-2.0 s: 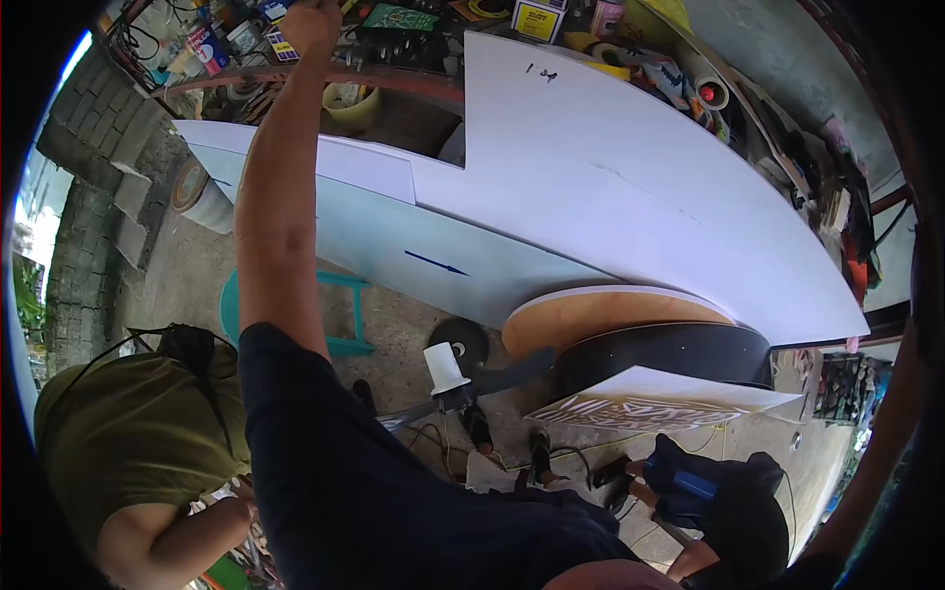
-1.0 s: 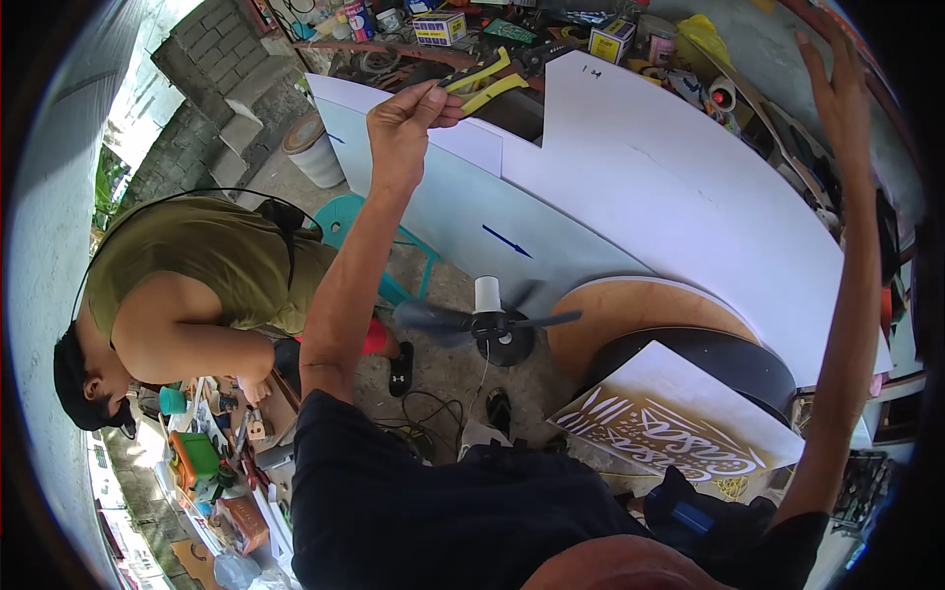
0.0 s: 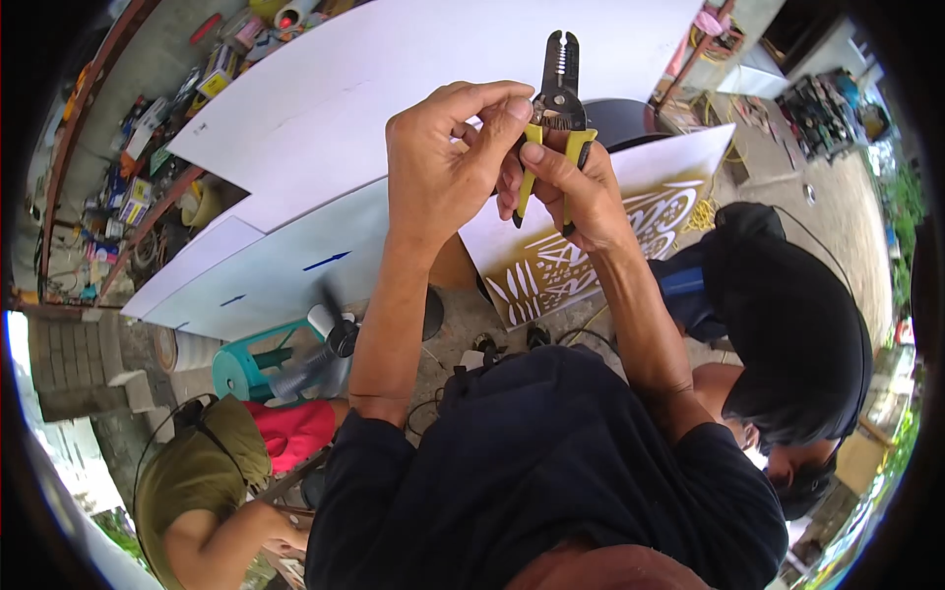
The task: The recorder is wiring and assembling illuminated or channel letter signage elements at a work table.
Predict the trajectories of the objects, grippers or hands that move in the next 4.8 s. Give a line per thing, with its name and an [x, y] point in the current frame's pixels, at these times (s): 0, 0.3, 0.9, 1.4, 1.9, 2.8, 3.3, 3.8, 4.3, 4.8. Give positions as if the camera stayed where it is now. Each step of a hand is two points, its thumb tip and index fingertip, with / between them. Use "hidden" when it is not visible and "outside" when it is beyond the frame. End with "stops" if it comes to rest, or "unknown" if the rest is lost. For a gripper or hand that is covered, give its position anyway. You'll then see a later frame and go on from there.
yellow-handled wire stripper: [558, 121] [598, 188] [651, 206] [664, 214] [658, 222] [636, 254] [721, 239] [797, 259] [799, 273] [804, 220]
left hand: [515, 108]/[516, 91] [579, 165]/[577, 154] [638, 185]/[638, 179] [653, 194]/[653, 192] [648, 204]/[650, 200] [618, 240]/[625, 238] [622, 235]/[626, 234] [640, 171]/[641, 169] [718, 20]/[720, 10] outside
right hand: [527, 149]/[500, 144] [549, 217]/[543, 208] [623, 217]/[617, 230] [641, 221]/[634, 228] [641, 235]/[638, 237] [626, 259]/[614, 263] [716, 245]/[694, 231] [797, 258]/[787, 247] [805, 272]/[792, 264] [811, 219]/[796, 218]

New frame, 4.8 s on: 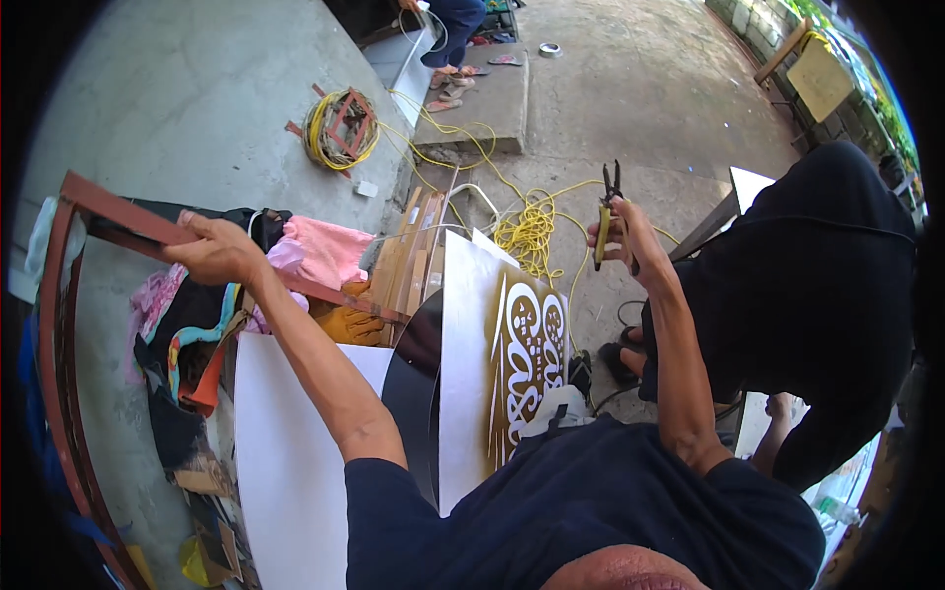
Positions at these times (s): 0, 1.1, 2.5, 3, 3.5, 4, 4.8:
yellow-handled wire stripper: [613, 209] [609, 116] [774, 131] [774, 169] [739, 147] [733, 156] [741, 150]
left hand: [183, 213]/[180, 234] [171, 195]/[142, 226] [760, 101]/[760, 107] [801, 194]/[803, 203] [798, 294]/[797, 304] [800, 280]/[793, 284] [795, 283]/[793, 282]
right hand: [618, 200]/[604, 214] [623, 112]/[603, 115] [779, 137]/[770, 130] [771, 164]/[773, 169] [735, 138]/[741, 154] [728, 145]/[736, 163] [739, 139]/[743, 159]

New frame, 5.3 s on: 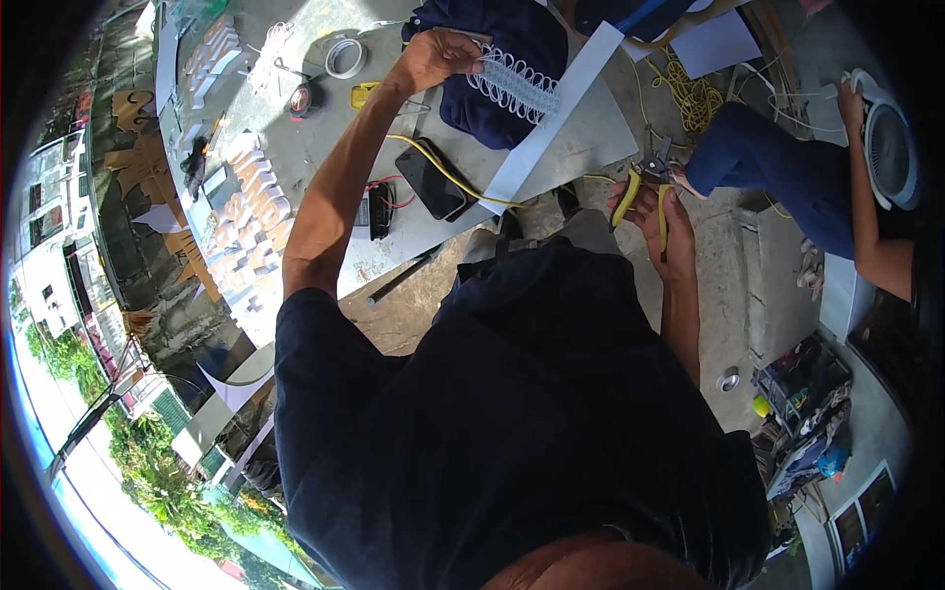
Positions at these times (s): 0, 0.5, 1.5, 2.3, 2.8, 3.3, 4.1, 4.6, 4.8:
yellow-handled wire stripper: [650, 178] [651, 151] [717, 193] [734, 201] [646, 116] [612, 60] [623, 56] [622, 65] [612, 85]
string of white LED modules: [515, 83] [567, 105] [686, 200] [691, 191] [568, 116] [555, 109] [575, 115] [574, 122] [571, 127]
left hand: [478, 71]/[478, 61] [557, 85]/[557, 79] [702, 169]/[702, 166] [704, 170]/[703, 165] [581, 88]/[580, 85] [565, 79]/[563, 76] [584, 93]/[578, 84] [569, 92]/[571, 94] [569, 87]/[566, 87]
right hand: [674, 187]/[634, 174] [673, 155]/[635, 149] [736, 206]/[701, 196] [728, 212]/[725, 191] [633, 140]/[627, 119] [581, 79]/[588, 67] [599, 81]/[599, 76] [598, 95]/[598, 87] [593, 115]/[593, 106]

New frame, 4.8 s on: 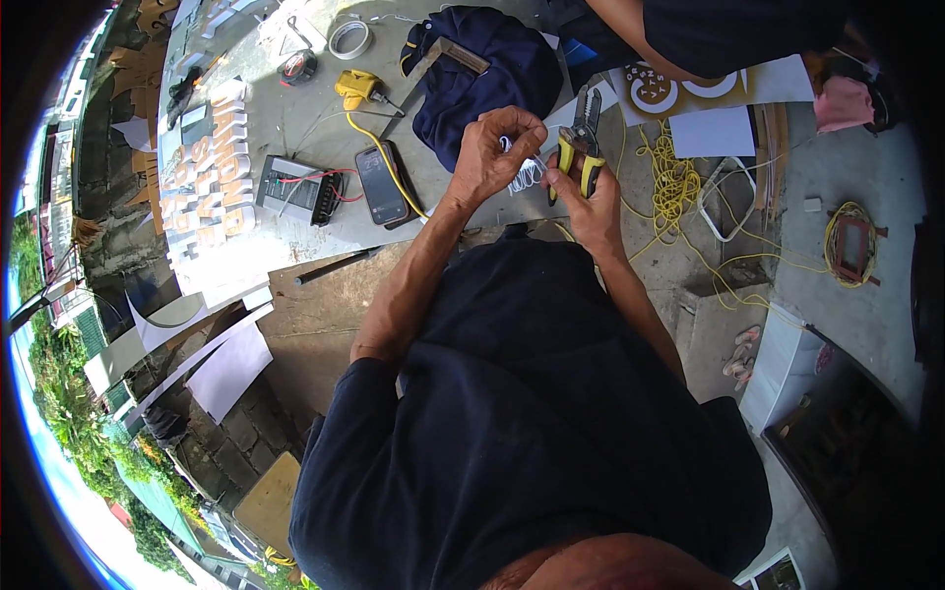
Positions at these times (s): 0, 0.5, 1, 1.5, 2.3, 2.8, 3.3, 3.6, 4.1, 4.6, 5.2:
yellow-handled wire stripper: [582, 145] [572, 175] [571, 175] [570, 181] [567, 177] [563, 173] [560, 172] [561, 173] [561, 173] [576, 175] [605, 191]
string of white LED modules: [526, 174] [523, 184] [532, 174] [528, 177] [526, 174] [524, 173] [524, 175] [525, 176] [525, 178] [532, 182] [542, 199]
left hand: [539, 135]/[537, 133] [540, 127]/[536, 129] [544, 130]/[539, 132] [543, 140]/[537, 140] [538, 141]/[532, 138] [531, 138]/[529, 135] [529, 137]/[526, 135] [531, 137]/[528, 134] [530, 136]/[526, 134] [547, 135]/[549, 135] [572, 146]/[577, 152]
right hand: [552, 168]/[556, 159] [590, 187]/[569, 189] [589, 184]/[565, 199] [583, 191]/[568, 206] [569, 191]/[574, 205] [567, 186]/[572, 201] [565, 184]/[569, 199] [563, 185]/[570, 196] [558, 189]/[569, 195] [577, 193]/[580, 202] [626, 207]/[600, 228]

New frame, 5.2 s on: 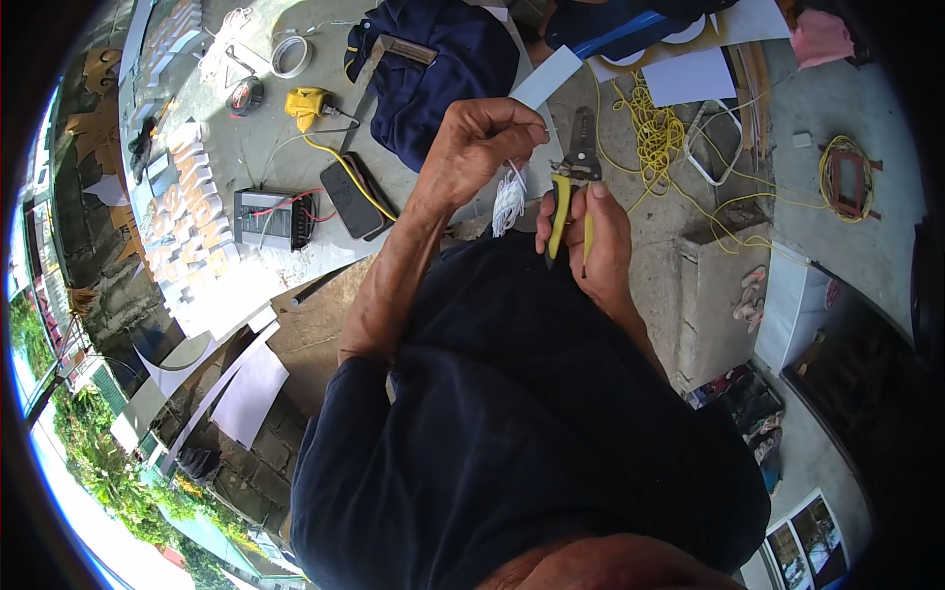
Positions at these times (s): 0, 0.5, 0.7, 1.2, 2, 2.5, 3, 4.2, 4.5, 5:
yellow-handled wire stripper: [577, 173] [598, 153] [569, 138] [620, 125] [636, 224] [621, 218] [610, 204] stops
string of white LED modules: [509, 196] [490, 183] [501, 168] [531, 164] [553, 200] [564, 186] stops
left hand: [533, 133]/[540, 138] [502, 116]/[508, 117] [518, 117]/[516, 119] [554, 158]/[557, 139] [592, 174]/[592, 179] [596, 155]/[595, 158] [588, 151]/[588, 154] [577, 155]/[578, 158] [577, 154]/[578, 157] [592, 154]/[587, 156]
right hand: [602, 187]/[578, 213] [558, 184]/[562, 171] [531, 169]/[540, 157] [578, 150]/[588, 143] [642, 250]/[632, 261] [616, 236]/[595, 239] [606, 221]/[585, 221] [589, 216]/[595, 229] [587, 214]/[598, 224] [594, 218]/[599, 222]

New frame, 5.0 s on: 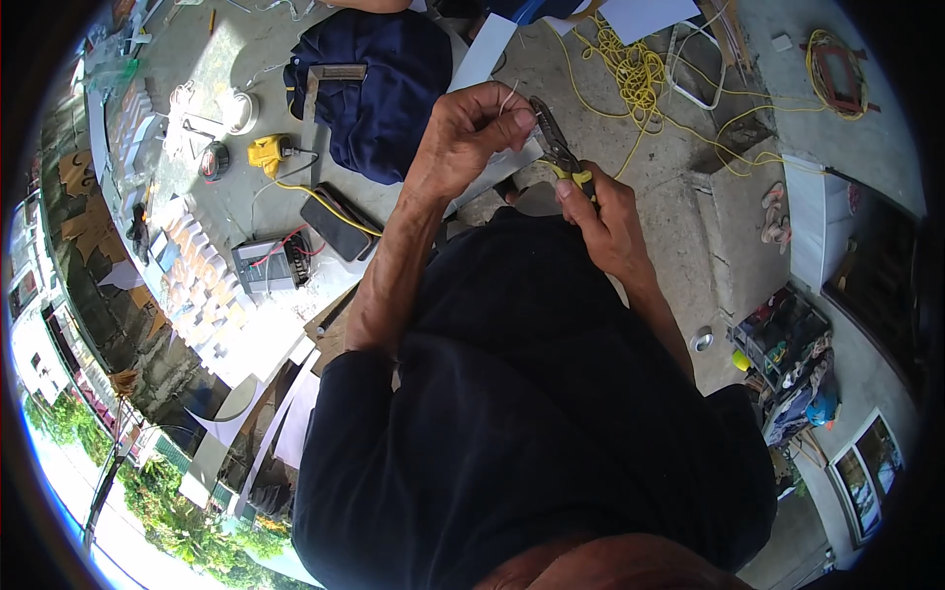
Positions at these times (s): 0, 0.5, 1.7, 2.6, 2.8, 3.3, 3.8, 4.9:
yellow-handled wire stripper: [564, 161] [637, 126] [423, 98] stops
string of white LED modules: [509, 159] [479, 162] [434, 283] [438, 367] [450, 387] [450, 375] [429, 369] [414, 390]
left hand: [534, 120]/[531, 123] [476, 121]/[479, 129] [402, 250]/[415, 245] [427, 364]/[412, 345] [449, 377]/[410, 338] [456, 370]/[449, 356] [437, 364]/[430, 363] [398, 372]/[396, 367]
right hand: [557, 184]/[568, 186] [645, 137]/[618, 145] [424, 220]/[408, 202] [428, 352]/[424, 353] [431, 381]/[416, 394] [451, 368]/[447, 363] [434, 349]/[447, 348] [418, 363]/[394, 358]

